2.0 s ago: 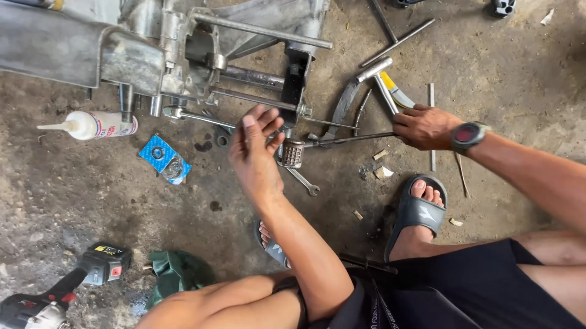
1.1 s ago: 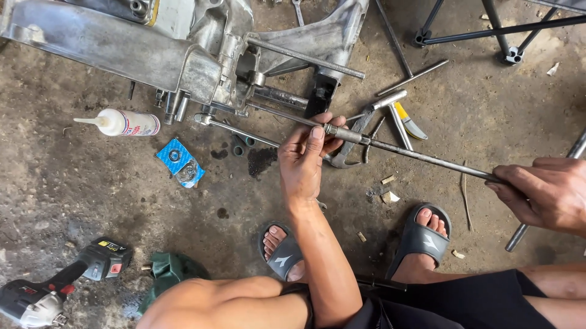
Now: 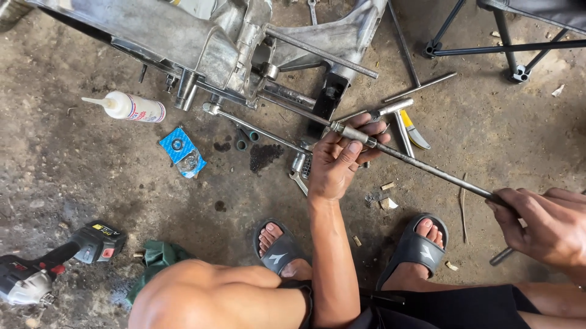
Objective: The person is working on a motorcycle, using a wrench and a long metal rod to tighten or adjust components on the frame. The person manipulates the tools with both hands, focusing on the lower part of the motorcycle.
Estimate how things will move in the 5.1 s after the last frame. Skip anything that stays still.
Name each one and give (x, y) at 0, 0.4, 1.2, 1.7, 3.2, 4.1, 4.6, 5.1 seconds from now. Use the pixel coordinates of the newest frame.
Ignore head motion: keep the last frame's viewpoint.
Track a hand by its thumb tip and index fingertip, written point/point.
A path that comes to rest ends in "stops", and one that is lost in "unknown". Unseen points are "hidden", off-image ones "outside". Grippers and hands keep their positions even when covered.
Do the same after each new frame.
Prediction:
silver T-handle socket wrench: (440, 174) (452, 176) (459, 171) (440, 142) (442, 95) stops
dark T-handle socket wrench: (404, 44) (404, 44) (404, 44) (404, 44) outside outside outside (576, 215)
left hand: (359, 145)/(366, 118) (366, 147)/(376, 120) (373, 133)/(368, 127) (395, 119)/(388, 115) (391, 115)/(396, 102) (379, 139)/(387, 117) (361, 142)/(359, 128) (355, 138)/(351, 123)
right hand: (495, 200)/(499, 194) (498, 209)/(495, 197) (539, 197)/(542, 184) (478, 158)/(490, 156) (440, 41)/(447, 41) (544, 196)/(534, 174) (535, 196)/(507, 189) (568, 303)/(525, 194)

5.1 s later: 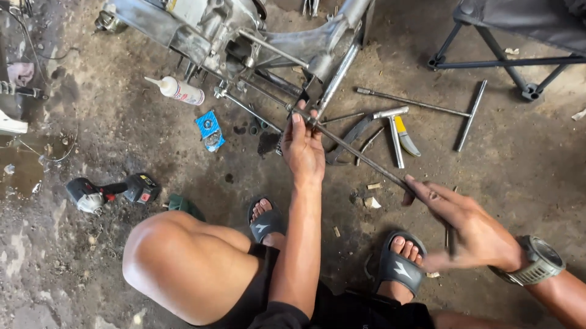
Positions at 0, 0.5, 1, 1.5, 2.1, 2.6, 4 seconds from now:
dark T-handle socket wrench: (375, 166) (388, 168) (392, 170) (390, 170) (379, 162) (378, 157) (380, 167)
left hand: (297, 119)/(299, 108) (329, 137)/(354, 123) (332, 133)/(352, 124) (317, 126)/(335, 110) (445, 175)/(490, 187) (443, 157)/(440, 201) (301, 118)/(325, 110)
right hand: (422, 269)/(412, 176) (444, 181)/(413, 177) (443, 214)/(468, 189) (438, 212)/(458, 190) (450, 187)/(438, 195) (452, 169)/(425, 174) (423, 197)/(438, 194)

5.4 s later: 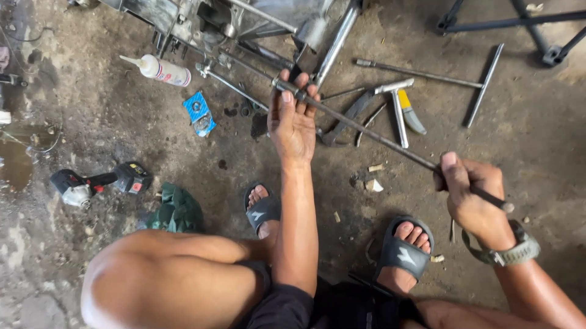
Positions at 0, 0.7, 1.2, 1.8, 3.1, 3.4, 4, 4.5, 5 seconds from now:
silver combination spanner: (294, 163) (294, 163) (294, 163) (294, 163) (237, 129) (251, 135) (283, 117) (279, 107) (389, 221)
left hand: (289, 97)/(286, 75) (436, 180)/(460, 184) (442, 168)/(450, 196) (325, 121)/(326, 132) (242, 137)/(236, 131) (258, 138)/(266, 126) (294, 112)/(300, 106) (294, 99)/(292, 85) (425, 223)/(403, 211)
right hand: (448, 155)/(439, 189) (451, 157)/(433, 168) (450, 153)/(442, 176) (441, 156)/(426, 157) (432, 169)/(414, 158) (445, 160)/(409, 162) (453, 183)/(442, 166) (425, 181)/(420, 162) (426, 180)/(428, 162)

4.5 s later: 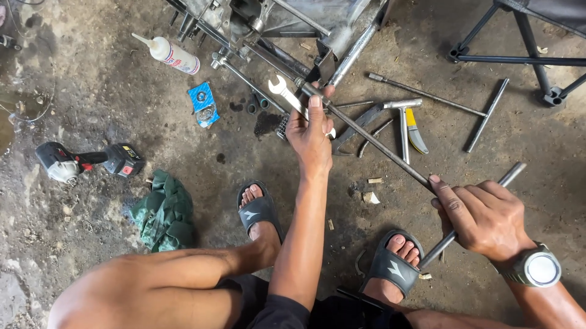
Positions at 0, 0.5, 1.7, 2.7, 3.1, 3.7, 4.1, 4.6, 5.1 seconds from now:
dark T-handle socket wrench: (389, 154) (396, 149) (416, 152) (403, 145) (399, 157) (389, 149) (388, 148) (388, 146) (384, 143)
silver combination spanner: (299, 107) (398, 233) (484, 250) (558, 180) (355, 124) (290, 103) (291, 103) (282, 115) (285, 105)
left hand: (317, 101)/(316, 87) (434, 239)/(412, 225) (526, 265)/(489, 245) (584, 198)/(530, 199) (349, 139)/(353, 135) (284, 104)/(295, 109) (287, 101)/(303, 106) (278, 104)/(295, 109) (282, 108)/(295, 110)
right hand: (437, 198)/(435, 179) (441, 197)/(444, 179) (479, 188)/(456, 196) (460, 190)/(450, 190) (448, 189)/(432, 177) (443, 187)/(428, 176) stops

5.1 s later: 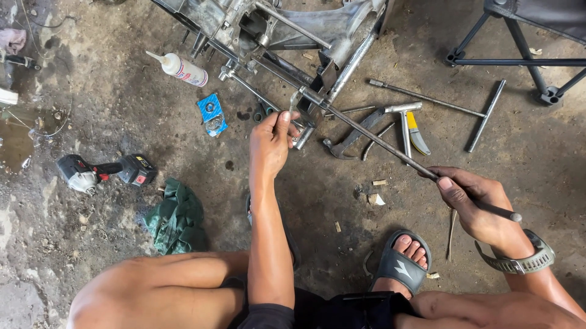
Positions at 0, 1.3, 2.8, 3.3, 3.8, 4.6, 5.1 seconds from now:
dark T-handle socket wrench: (385, 144) (388, 147) (393, 141) (420, 158) (355, 133) stops
silver combination spanner: (290, 111) (294, 110) (298, 94) (296, 138) (286, 108) (278, 95) (262, 93)
small steel nut: hidden hidden hidden (303, 91) (300, 88) (296, 83) (294, 80)
left hand: (287, 115)/(299, 116) (296, 114)/(296, 109) (296, 81)/(297, 104) (306, 116)/(308, 126) (287, 83)/(299, 83) (289, 82)/(298, 84) (266, 78)/(284, 85)
right hand: (443, 182)/(430, 177) (444, 182)/(430, 175) (443, 183)/(449, 173) (441, 187)/(448, 188) (383, 165)/(384, 154) (292, 92)/(302, 81) (283, 83)/(295, 77)

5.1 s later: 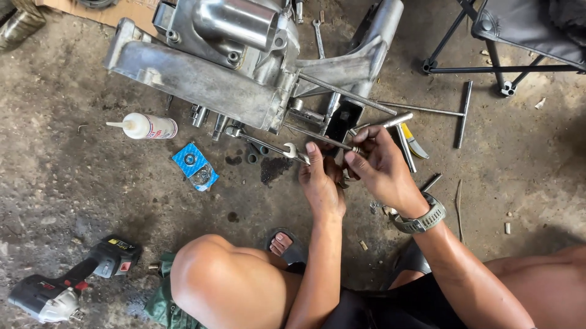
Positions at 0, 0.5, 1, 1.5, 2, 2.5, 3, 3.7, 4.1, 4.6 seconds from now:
left hand: (310, 146)/(329, 148) (309, 146)/(326, 145) (319, 133)/(317, 135) (320, 133)/(319, 137) (320, 133)/(319, 137) stops
right hand: (344, 154)/(350, 143) (349, 160)/(353, 143) (349, 157)/(348, 148) (353, 152)/(346, 157) (359, 150)/(349, 151) (351, 156)/(353, 147) (352, 164)/(351, 152) (355, 155)/(352, 156) (368, 139)/(359, 180) (360, 153)/(354, 152)

